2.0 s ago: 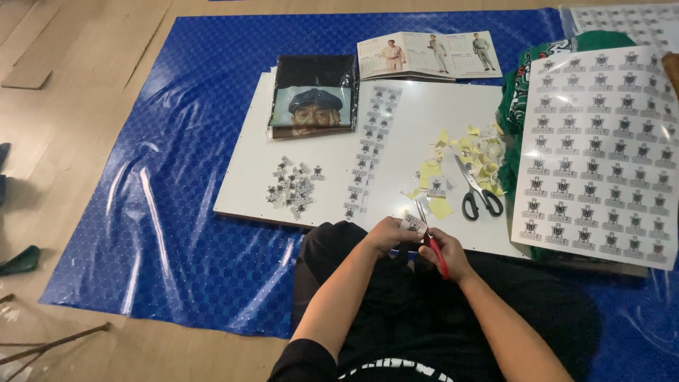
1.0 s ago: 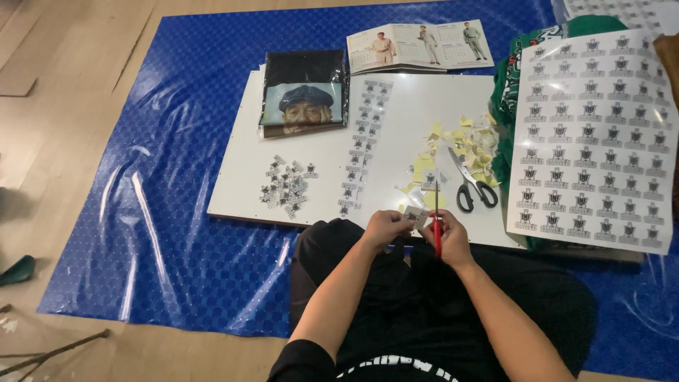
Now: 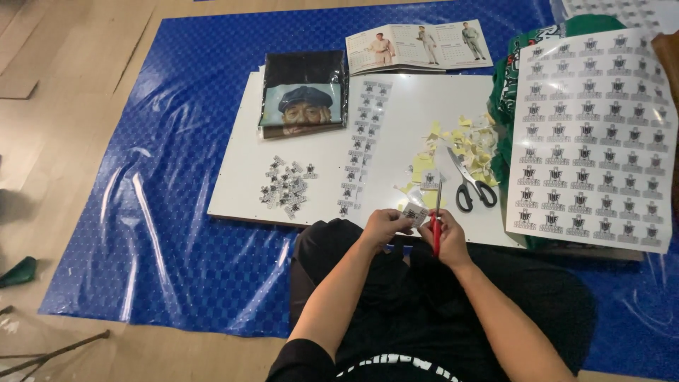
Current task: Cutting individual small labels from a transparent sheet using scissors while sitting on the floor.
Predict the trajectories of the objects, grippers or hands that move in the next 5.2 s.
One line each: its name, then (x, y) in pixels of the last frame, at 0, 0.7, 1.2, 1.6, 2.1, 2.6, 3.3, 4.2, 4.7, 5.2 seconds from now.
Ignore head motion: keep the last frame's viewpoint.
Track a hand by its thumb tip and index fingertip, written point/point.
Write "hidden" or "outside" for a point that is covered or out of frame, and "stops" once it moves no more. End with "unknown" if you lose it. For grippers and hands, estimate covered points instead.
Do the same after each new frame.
red-handled scissors: (437, 218) (421, 234) stops
small transparent printed label piece: (415, 214) (401, 206) (400, 205) (400, 205) (401, 205) (402, 204) (402, 205) (403, 206) stops
left hand: (411, 222)/(408, 222) (401, 211)/(397, 210) (402, 210)/(397, 210) (404, 211)/(399, 210) (403, 212)/(399, 212) (404, 211)/(400, 211) (403, 211)/(399, 212) (403, 212)/(400, 212) (405, 213)/(402, 212) (407, 215)/(406, 214)
right hand: (419, 230)/(428, 215) (407, 243)/(412, 233) (407, 242)/(412, 234) (408, 242)/(411, 234) (409, 241)/(411, 235) (409, 244)/(411, 236) (410, 242)/(411, 236) (413, 244)/(412, 238) stops

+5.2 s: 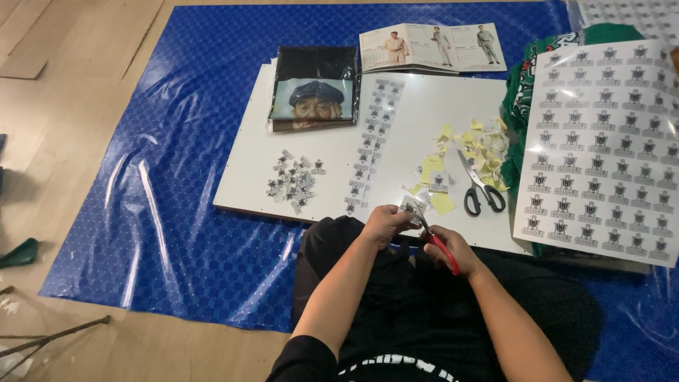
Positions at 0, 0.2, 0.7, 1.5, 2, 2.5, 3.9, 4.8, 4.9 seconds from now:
left hand: (413, 216)/(411, 215) (413, 217)/(410, 214) (413, 217)/(410, 215) (415, 218)/(413, 215) (416, 222)/(415, 218) (419, 227)/(418, 223) (427, 236)/(420, 233) stops

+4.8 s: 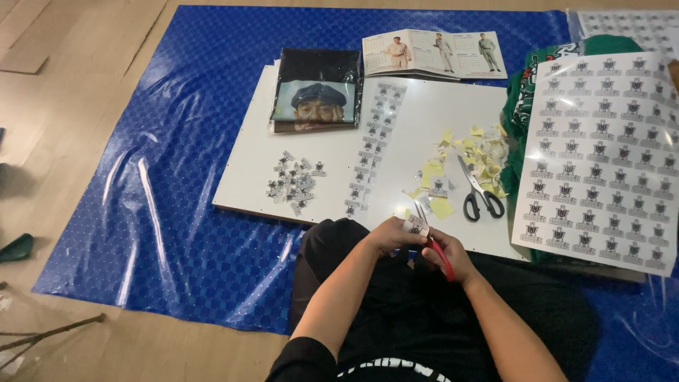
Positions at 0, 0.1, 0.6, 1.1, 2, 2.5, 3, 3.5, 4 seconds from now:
small transparent printed label piece: (417, 226) (417, 223) (417, 213) stops
left hand: (429, 242)/(421, 238) (425, 239)/(417, 235) (419, 221)/(413, 224) (410, 212)/(409, 215) (412, 214)/(407, 217) (413, 215)/(413, 218) (415, 224)/(416, 221) stops
right hand: (420, 256)/(420, 233) (425, 249)/(423, 236) (428, 246)/(425, 238) (423, 249)/(422, 241) (424, 252)/(423, 247) stops

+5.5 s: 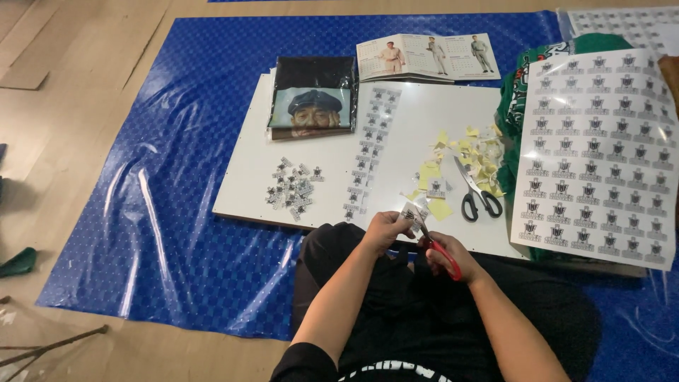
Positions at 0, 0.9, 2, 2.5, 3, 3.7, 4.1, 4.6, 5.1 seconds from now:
red-handled scissors: (431, 241) (428, 241) (433, 240) (435, 237) (437, 240) (435, 244) (430, 241) (444, 217) (439, 220)
small transparent printed label piece: (412, 216) (413, 217) (415, 224) (422, 227) (425, 231) (424, 236) (420, 231) (405, 219) (414, 226)
left hand: (412, 223)/(412, 224) (411, 222)/(410, 226) (421, 235)/(420, 235) (422, 234)/(417, 237) (426, 239)/(414, 246) (429, 245)/(415, 250) (426, 242)/(416, 244) (407, 228)/(405, 228) (409, 230)/(405, 233)
right hand: (423, 253)/(425, 253) (419, 254)/(422, 253) (424, 254)/(423, 246) (424, 256)/(421, 239) (425, 256)/(421, 238) (423, 257)/(421, 244) (418, 251)/(417, 242) (433, 231)/(436, 214) (421, 231)/(429, 217)

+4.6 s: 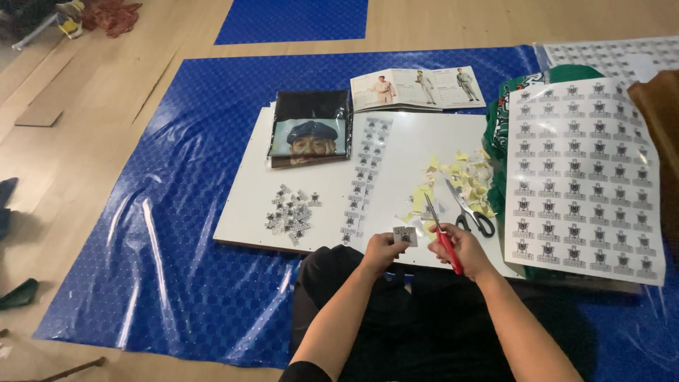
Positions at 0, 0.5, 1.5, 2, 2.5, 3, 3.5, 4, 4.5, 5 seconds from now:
red-handled scissors: (441, 233) (437, 237) (432, 236) (435, 235) (427, 237) (422, 238) (417, 237) (425, 236) stops
right hand: (431, 247)/(434, 231) (420, 248)/(427, 234) (414, 249)/(426, 235) (418, 244)/(429, 232) (411, 250)/(421, 235) (404, 249)/(416, 235) (403, 256)/(412, 237) (409, 245)/(417, 234) stops

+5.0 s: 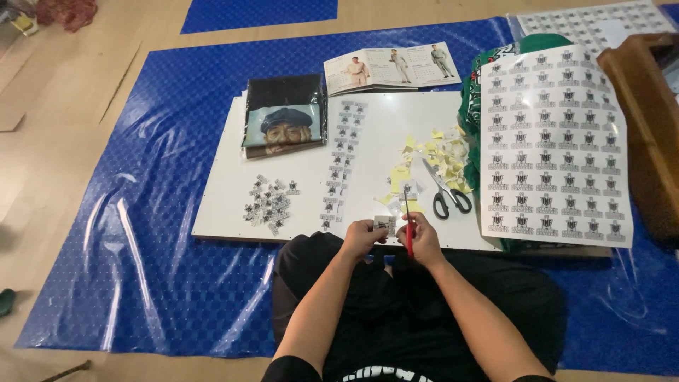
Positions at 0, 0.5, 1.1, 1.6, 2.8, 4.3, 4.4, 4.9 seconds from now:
red-handled scissors: (410, 223) (412, 223) (412, 222) (410, 222) (398, 237) stops
left hand: (388, 234)/(385, 237) (389, 235)/(386, 237) (386, 237)/(383, 239) (388, 235)/(385, 236) (383, 219)/(381, 218) stops
right hand: (398, 236)/(404, 220) (398, 231)/(409, 216) (401, 233)/(409, 218) (398, 233)/(405, 217) (386, 245)/(390, 237) stops

